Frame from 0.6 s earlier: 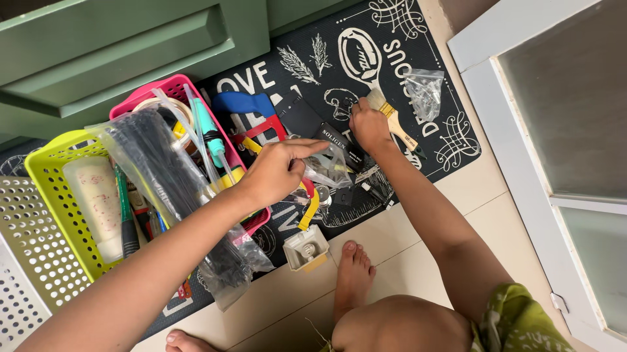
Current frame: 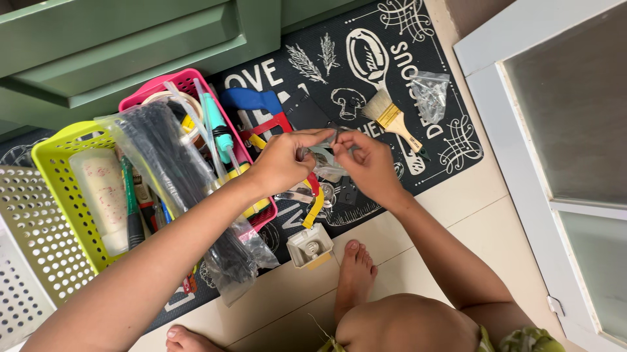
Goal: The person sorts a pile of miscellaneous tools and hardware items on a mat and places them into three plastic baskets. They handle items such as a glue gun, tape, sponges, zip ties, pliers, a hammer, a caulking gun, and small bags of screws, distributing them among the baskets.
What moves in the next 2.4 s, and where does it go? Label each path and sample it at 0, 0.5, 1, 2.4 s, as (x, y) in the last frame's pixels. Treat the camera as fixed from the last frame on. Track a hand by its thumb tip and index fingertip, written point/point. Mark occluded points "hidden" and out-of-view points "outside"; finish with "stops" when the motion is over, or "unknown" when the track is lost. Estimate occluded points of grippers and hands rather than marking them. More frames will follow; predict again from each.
small metal hex key: (333, 138) (314, 138) hidden hidden
left hand: (309, 160)/(332, 133) (318, 183)/(335, 172) (318, 200)/(315, 181) (313, 163)/(330, 144)
right hand: (334, 152)/(332, 143) (313, 149)/(309, 148) (140, 226)/(154, 229) (412, 102)/(441, 74)

